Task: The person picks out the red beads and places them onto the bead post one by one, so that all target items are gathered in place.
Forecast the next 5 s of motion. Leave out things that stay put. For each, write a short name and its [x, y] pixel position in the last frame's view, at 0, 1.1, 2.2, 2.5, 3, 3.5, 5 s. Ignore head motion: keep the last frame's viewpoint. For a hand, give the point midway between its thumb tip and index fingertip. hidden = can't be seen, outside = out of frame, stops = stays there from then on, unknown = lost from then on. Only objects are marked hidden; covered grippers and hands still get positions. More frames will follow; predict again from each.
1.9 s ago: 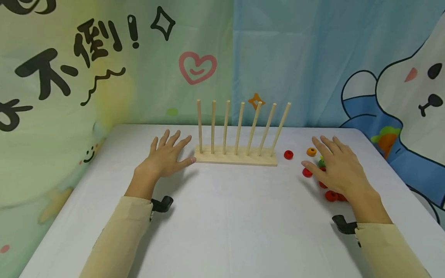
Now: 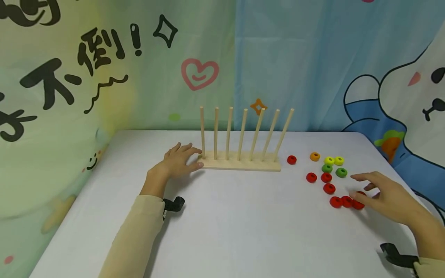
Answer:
red bead: [361, 195] [358, 196] [354, 179] [344, 175] [330, 173] [315, 163] [272, 148]
right hand: [350, 186] [359, 194] [349, 181] [341, 175] [326, 173] [313, 164] [273, 150]

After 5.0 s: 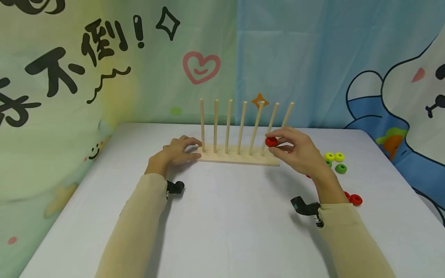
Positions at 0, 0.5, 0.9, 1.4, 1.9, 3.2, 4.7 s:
red bead: [271, 141] [257, 139] [244, 135] [230, 129] [214, 121] [203, 102] [203, 150]
right hand: [272, 144] [257, 141] [244, 137] [230, 132] [215, 123] [202, 101] [259, 152]

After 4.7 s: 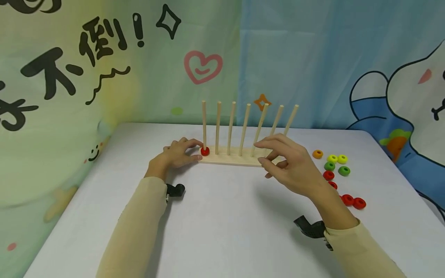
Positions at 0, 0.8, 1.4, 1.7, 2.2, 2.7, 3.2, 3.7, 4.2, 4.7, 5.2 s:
right hand: [262, 156] [306, 168] [319, 168] [322, 164] [337, 166] [344, 171] [358, 180] [352, 185] [350, 192] [350, 198] [355, 198]

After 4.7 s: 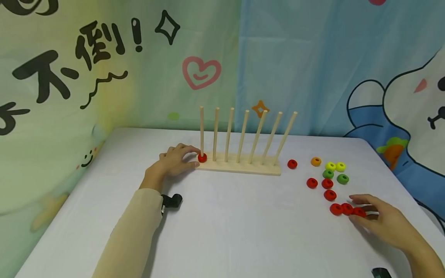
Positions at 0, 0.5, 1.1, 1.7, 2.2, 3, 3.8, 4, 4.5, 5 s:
red bead: [359, 212] [361, 210] [357, 194] [333, 178] [309, 167] [276, 156] [255, 143] [249, 142] [234, 138] [226, 129]
right hand: [350, 206] [355, 206] [350, 190] [328, 177] [306, 164] [274, 158] [254, 146] [249, 144] [232, 140] [224, 131]

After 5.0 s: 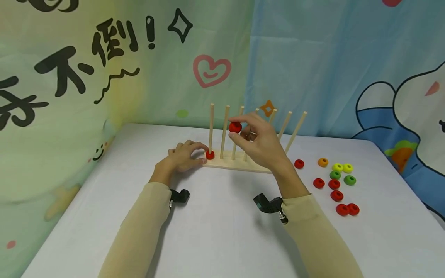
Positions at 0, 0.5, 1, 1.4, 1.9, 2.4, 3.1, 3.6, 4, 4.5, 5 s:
red bead: [236, 127] [228, 117] [218, 107] [215, 106] [213, 106] [210, 150] stops
right hand: [236, 129] [228, 118] [218, 108] [216, 106] [213, 105] [214, 113] [238, 137] [254, 156] [267, 163] [284, 169] [297, 175]

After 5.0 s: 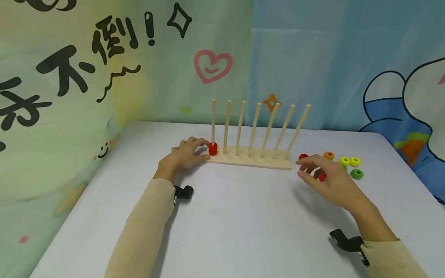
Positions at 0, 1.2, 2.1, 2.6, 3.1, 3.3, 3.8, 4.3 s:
red bead: [359, 204] [359, 204] [359, 204] [360, 206] [362, 200] [368, 200] [354, 187] [335, 176]
right hand: [301, 170] [342, 183] [351, 190] [351, 201] [356, 194] [358, 193] [348, 188] [331, 176]

